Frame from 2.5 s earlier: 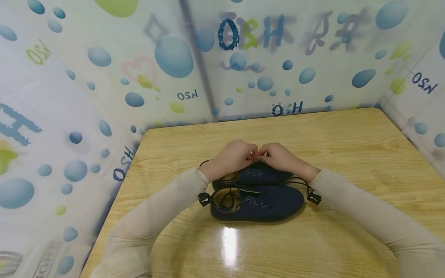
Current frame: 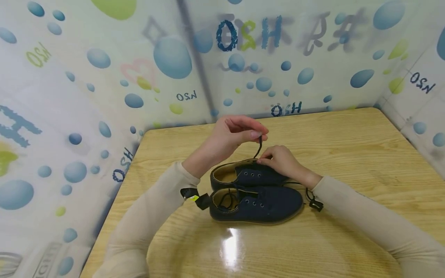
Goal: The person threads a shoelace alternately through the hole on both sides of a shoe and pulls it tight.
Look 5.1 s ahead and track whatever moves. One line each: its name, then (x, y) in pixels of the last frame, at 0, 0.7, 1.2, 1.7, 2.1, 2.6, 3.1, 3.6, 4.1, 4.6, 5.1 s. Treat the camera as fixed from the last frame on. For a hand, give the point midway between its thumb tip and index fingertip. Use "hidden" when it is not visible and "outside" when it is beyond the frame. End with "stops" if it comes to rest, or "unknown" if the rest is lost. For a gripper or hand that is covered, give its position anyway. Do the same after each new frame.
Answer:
black shoelace: (259, 151) (258, 163) (252, 160) (254, 169) (255, 169) (256, 169) (257, 169) (256, 169) (256, 170) (251, 167) (250, 160)
left hand: (258, 131) (249, 170) (248, 173) (252, 174) (254, 173) (255, 171) (254, 171) (254, 173) (255, 173) (249, 166) (246, 170)
right hand: (254, 162) (256, 166) (251, 173) stops

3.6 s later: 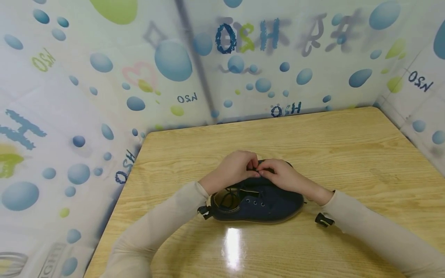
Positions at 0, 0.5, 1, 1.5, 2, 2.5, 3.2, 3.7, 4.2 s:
black shoelace: (256, 168) (256, 170) (251, 167) (250, 160) (249, 159) (241, 159) (240, 157) (241, 159) (242, 155)
left hand: (254, 172) (255, 173) (249, 166) (246, 170) (245, 171) (225, 162) (226, 175) (227, 170) (234, 173)

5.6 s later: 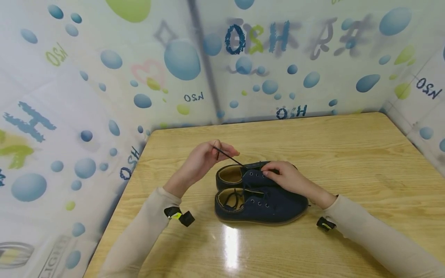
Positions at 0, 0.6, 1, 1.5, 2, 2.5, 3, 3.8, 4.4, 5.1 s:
black shoelace: (233, 159) (222, 166) (225, 164) (225, 162) (238, 164) (281, 150) (276, 149) (258, 154) (250, 156) (251, 164)
left hand: (212, 153) (202, 148) (194, 140) (195, 138) (236, 152) (233, 179) (247, 165) (248, 144) (246, 149) (240, 166)
right hand: (258, 173) (259, 173) (259, 172) (258, 171) (263, 171) (288, 142) (279, 135) (260, 157) (250, 157) (254, 161)

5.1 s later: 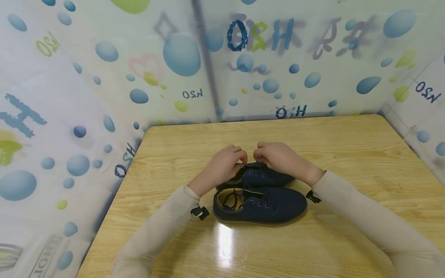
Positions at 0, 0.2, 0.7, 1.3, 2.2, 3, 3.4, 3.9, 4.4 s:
black shoelace: (252, 164) (251, 163) (251, 162) (254, 163) (228, 160) (225, 157) (226, 163) (231, 162) (238, 151)
left hand: (241, 166) (242, 165) (248, 166) (253, 166) (231, 146) (203, 151) (207, 149) (228, 157) (226, 146)
right hand: (254, 161) (250, 161) (249, 160) (251, 161) (255, 155) (257, 166) (257, 165) (251, 169) (245, 169)

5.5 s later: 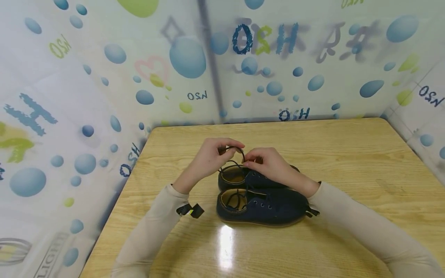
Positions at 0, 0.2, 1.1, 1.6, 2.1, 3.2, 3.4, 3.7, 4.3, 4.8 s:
black shoelace: (240, 151) (241, 149) (247, 157) (252, 165) (243, 164) (244, 161) (242, 161) (243, 160) (256, 157) (271, 140)
left hand: (236, 148) (234, 147) (249, 176) (253, 176) (243, 153) (236, 168) (237, 176) (238, 181) (235, 181) (242, 177)
right hand: (240, 164) (242, 162) (247, 164) (247, 163) (253, 170) (251, 169) (244, 165) (242, 170) (254, 139) (277, 105)

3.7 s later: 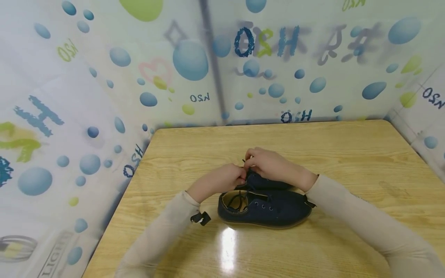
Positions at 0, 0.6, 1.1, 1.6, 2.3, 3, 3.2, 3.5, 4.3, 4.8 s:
black shoelace: (245, 161) (257, 158) (272, 141) (268, 142) (272, 153) (256, 165) (253, 165) (251, 164) (248, 164) (247, 165)
left hand: (239, 182) (236, 182) (243, 179) (247, 170) (239, 171) (247, 165) stops
right hand: (244, 171) (255, 140) (278, 107) (273, 108) (267, 101) (254, 156) (251, 164) (249, 163) (246, 163) (245, 165)

